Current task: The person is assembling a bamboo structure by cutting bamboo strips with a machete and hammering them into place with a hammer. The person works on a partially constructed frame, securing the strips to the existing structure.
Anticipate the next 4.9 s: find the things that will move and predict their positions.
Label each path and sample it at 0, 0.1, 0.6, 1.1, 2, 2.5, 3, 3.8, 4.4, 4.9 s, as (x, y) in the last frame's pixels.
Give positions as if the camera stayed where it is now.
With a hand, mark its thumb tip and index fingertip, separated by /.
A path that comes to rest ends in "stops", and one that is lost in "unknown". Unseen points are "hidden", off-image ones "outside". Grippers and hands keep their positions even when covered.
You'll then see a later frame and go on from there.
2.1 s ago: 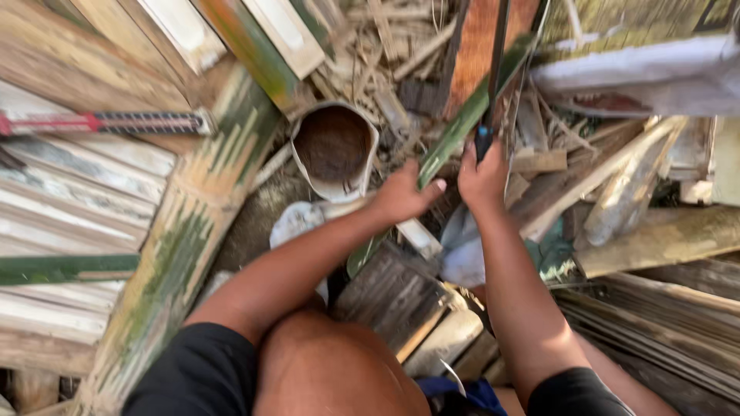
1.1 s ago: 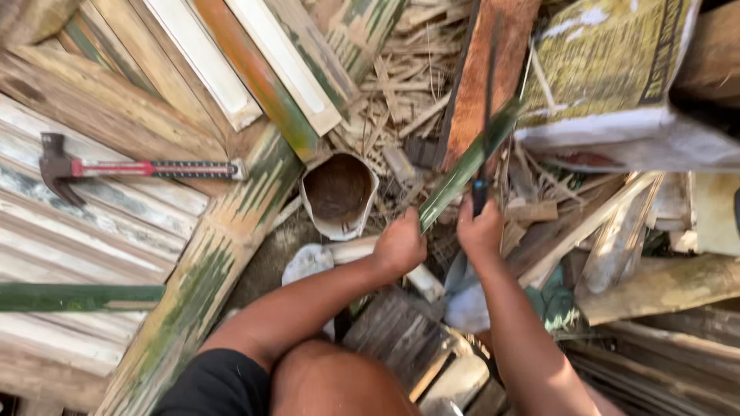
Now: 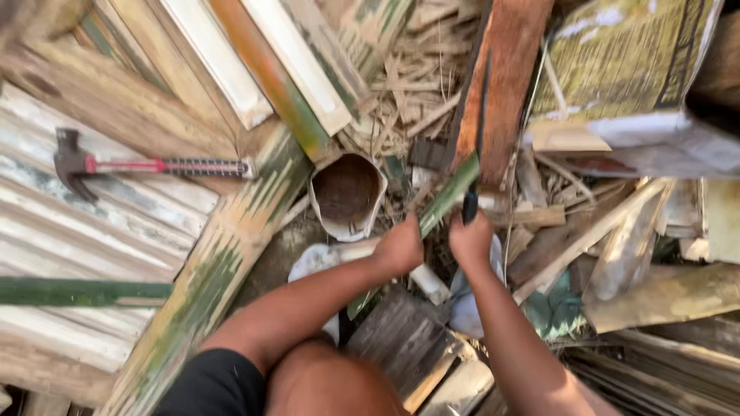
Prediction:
machete with black and blue handle: (480, 133) (496, 133) (552, 142) (602, 169) (602, 173) (453, 112) (387, 296) stops
red-handled claw hammer: (148, 166) (148, 166) (148, 166) (148, 166) (148, 166) (148, 166) (148, 166) (148, 166) (233, 303) (230, 327)
dark green bamboo strip: (419, 229) (417, 230) (410, 221) (413, 220) (419, 219) (359, 200) (73, 293) (21, 374) stops
left hand: (414, 245)/(406, 206) (414, 242)/(409, 222) (395, 240)/(400, 220) (398, 243)/(398, 224) (400, 240)/(398, 223) (384, 218)/(362, 176) (166, 264)/(137, 220) (210, 336)/(222, 335) (295, 362)/(294, 343) (275, 368)/(277, 351)
right hand: (458, 202)/(461, 210) (460, 206)/(467, 213) (496, 223)/(503, 207) (487, 232)/(496, 222) (480, 217)/(484, 217) (465, 188)/(486, 177) (355, 211)/(353, 197) (263, 217)/(241, 193) (307, 309)/(319, 297) (301, 327)/(317, 315)

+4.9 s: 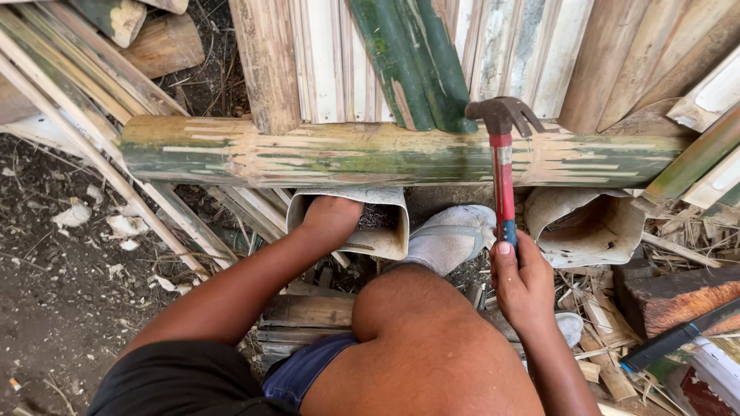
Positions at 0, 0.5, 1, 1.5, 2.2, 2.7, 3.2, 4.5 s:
red-handled claw hammer: (504, 196) (516, 207) (519, 201) (508, 189) (610, 182) (608, 163) (498, 184) (483, 202)
left hand: (346, 217)/(354, 205) (336, 238)/(339, 238) (452, 124)/(455, 125) (451, 125)/(454, 120) (422, 122)/(450, 76) (416, 114)/(443, 80) (418, 102)/(440, 71) (353, 218)/(358, 212)
right hand: (501, 242)/(497, 240) (513, 260)/(507, 257) (519, 257)/(506, 260) (506, 245)/(504, 255) (568, 261)/(546, 256) (547, 233)/(538, 242) (512, 226)/(522, 242) (473, 233)/(478, 234)

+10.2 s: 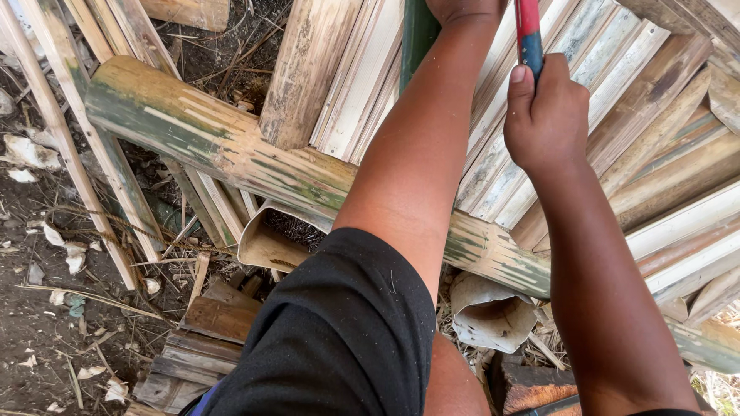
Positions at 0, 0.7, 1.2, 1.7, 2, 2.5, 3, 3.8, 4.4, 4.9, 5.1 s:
red-handled claw hammer: (527, 17) (521, 25) (577, 87) (531, 52) (522, 49) (559, 56) (538, 56) (547, 66) (603, 160) stops
green and tan bamboo strip with white inner face: (688, 222) (688, 222) (688, 222) (688, 222) (688, 222) (688, 222) (688, 222) (688, 222) (688, 222) (736, 260) outside
right hand: (519, 66)/(531, 83) (517, 67)/(528, 84) (551, 136)/(554, 147) (518, 111)/(526, 113) (519, 102)/(529, 109) (536, 104)/(543, 108) (523, 101)/(532, 101) (524, 114)/(522, 131) (580, 181)/(618, 177) (573, 281)/(566, 278) (552, 350)/(553, 341)

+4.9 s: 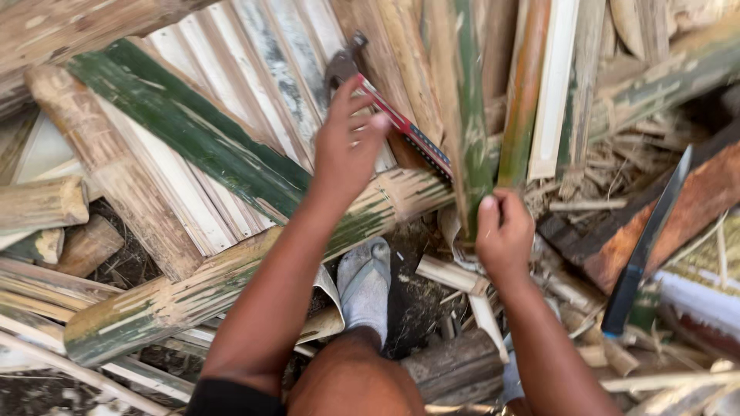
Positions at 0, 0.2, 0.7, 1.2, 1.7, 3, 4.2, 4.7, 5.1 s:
machete with black and blue handle: (650, 237) (650, 237) (627, 215) (662, 262) (679, 256) (680, 255) (648, 233) (685, 257) (663, 249)
green and tan bamboo strip with white inner face: (462, 104) (564, 150) (573, 281) (547, 269) (553, 270) (548, 269) (553, 265) stops
left hand: (381, 123)/(353, 82) (550, 132)/(514, 74) (562, 264)/(541, 248) (552, 259)/(512, 252) (552, 261)/(510, 254) (547, 265)/(516, 248) stops
right hand: (489, 197)/(491, 196) (489, 283)/(496, 272) (559, 269)/(593, 262) (581, 300)/(569, 297) (586, 305)/(577, 299) (585, 304)/(577, 301) (571, 290)/(559, 296) (596, 308)/(584, 300) (577, 294)/(572, 293)

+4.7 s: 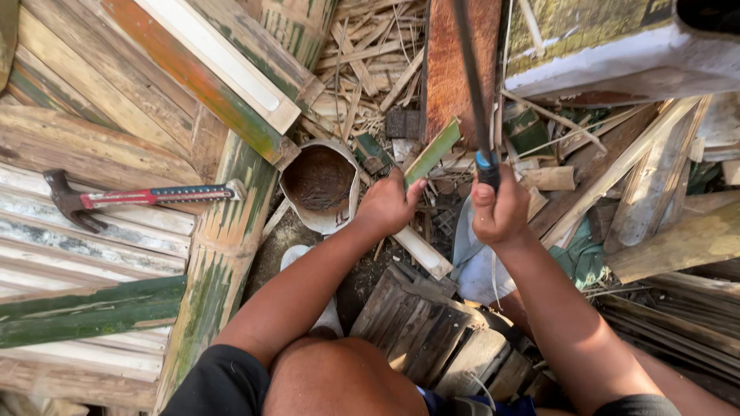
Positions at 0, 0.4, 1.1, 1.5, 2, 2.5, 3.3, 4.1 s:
machete with black and blue handle: (472, 75) (471, 73) (431, 73) (236, 155) (211, 193) (215, 245) (310, 191) (300, 216)
green and tan bamboo strip with white inner face: (387, 196) (388, 196) (235, 200) (149, 288) (154, 277) (143, 286) (169, 298) (197, 271)
left hand: (424, 181)/(399, 183) (422, 179)/(399, 180) (220, 180)/(208, 186) (152, 273)/(128, 270) (159, 267)/(162, 269) (147, 275)/(149, 279) (159, 285)/(162, 290) (177, 258)/(185, 264)
right hand: (480, 184)/(483, 175) (474, 175)/(482, 171) (449, 167)/(454, 178) (309, 265)/(322, 248) (288, 289)/(304, 267) (254, 306)/(262, 265) (343, 183)/(333, 178) (311, 180)/(310, 173)

